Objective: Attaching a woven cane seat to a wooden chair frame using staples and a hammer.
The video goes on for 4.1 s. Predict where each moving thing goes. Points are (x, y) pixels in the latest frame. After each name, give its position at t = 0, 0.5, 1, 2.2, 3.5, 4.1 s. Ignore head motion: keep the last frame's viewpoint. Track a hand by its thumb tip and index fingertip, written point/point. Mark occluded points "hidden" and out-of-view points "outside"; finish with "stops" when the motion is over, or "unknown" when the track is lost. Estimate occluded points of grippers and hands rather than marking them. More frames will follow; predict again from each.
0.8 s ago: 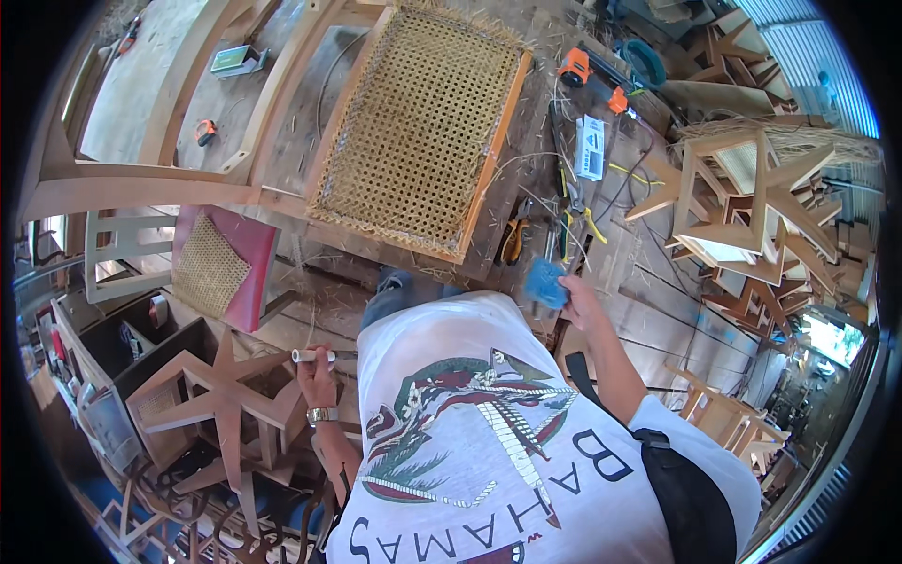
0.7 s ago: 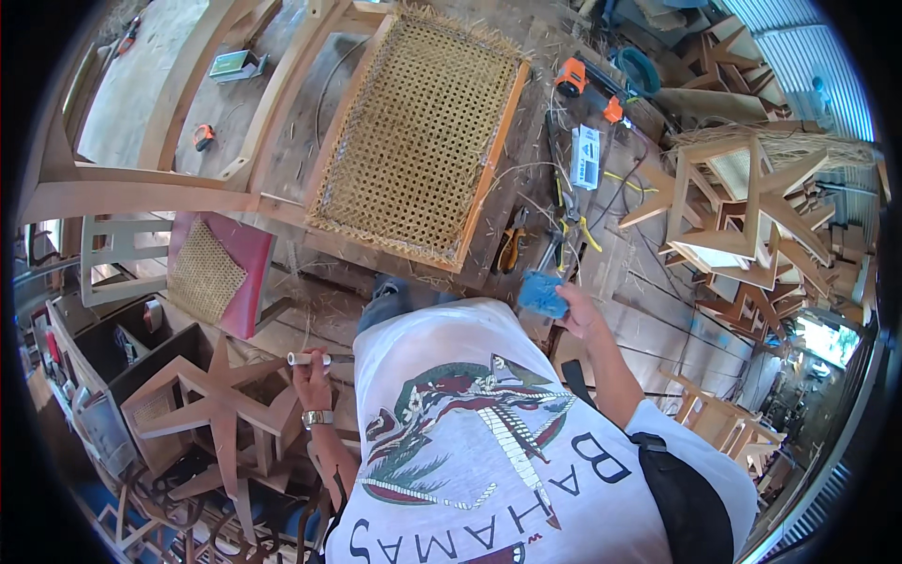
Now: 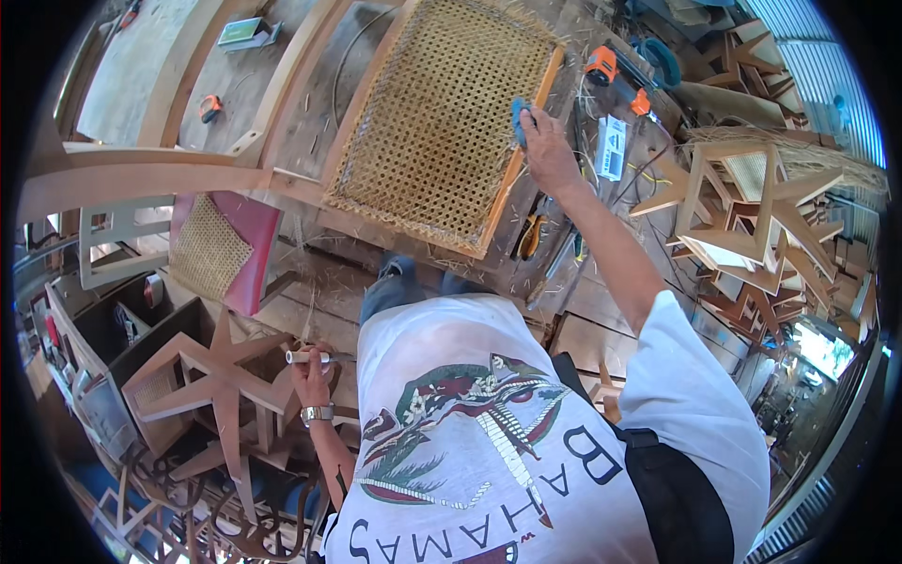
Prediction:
blue cloth: (520, 121) (544, 270) (478, 248) (517, 177) (504, 182) (484, 225)
metal hammer: (313, 357) (300, 340) (279, 325) (288, 366) (238, 273) (240, 283)
left hand: (312, 349)/(315, 348) (296, 332)/(298, 330) (273, 313)/(274, 313) (300, 364)/(299, 365) (244, 276)/(240, 271) (251, 282)/(246, 283)
right hand: (529, 144)/(523, 117) (561, 256)/(540, 250) (501, 258)/(487, 237) (523, 189)/(528, 169) (499, 191)/(510, 166) (489, 241)/(494, 219)

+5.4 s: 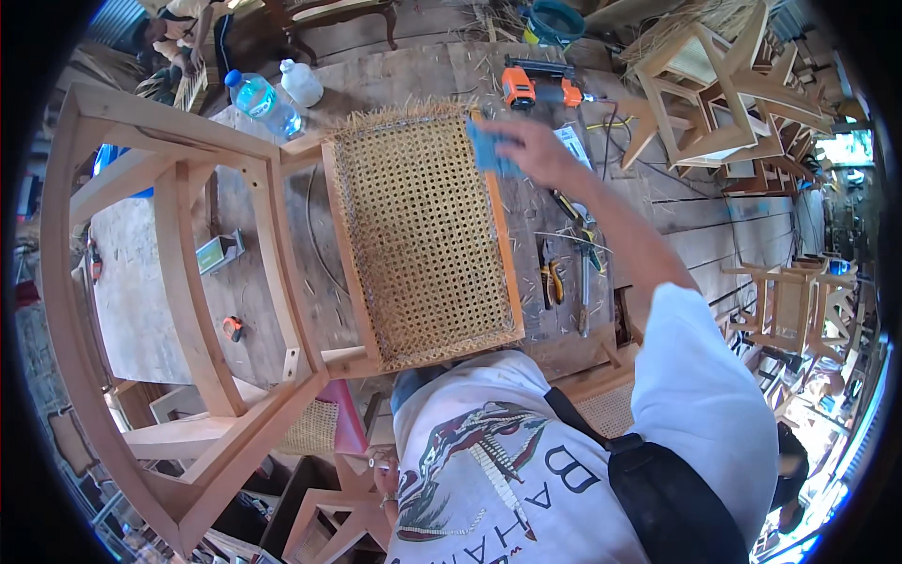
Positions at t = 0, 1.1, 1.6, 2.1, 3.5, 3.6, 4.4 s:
blue cloth: (490, 148) (488, 177) (509, 248) (480, 146) (444, 315) (430, 317) (533, 214)
metal hammer: (382, 464) (372, 441) (383, 456) (371, 449) (395, 463) (393, 463) (366, 433)
left hand: (391, 461)/(387, 463) (377, 434)/(372, 438) (395, 449)/(391, 456) (382, 441)/(375, 439) (394, 455)/(394, 458) (394, 456)/(395, 457) (375, 430)/(375, 433)
right hand: (499, 153)/(484, 127) (485, 194)/(489, 188) (504, 257)/(513, 254) (478, 157)/(485, 153) (455, 318)/(439, 296) (438, 321)/(422, 299) (547, 207)/(557, 196)

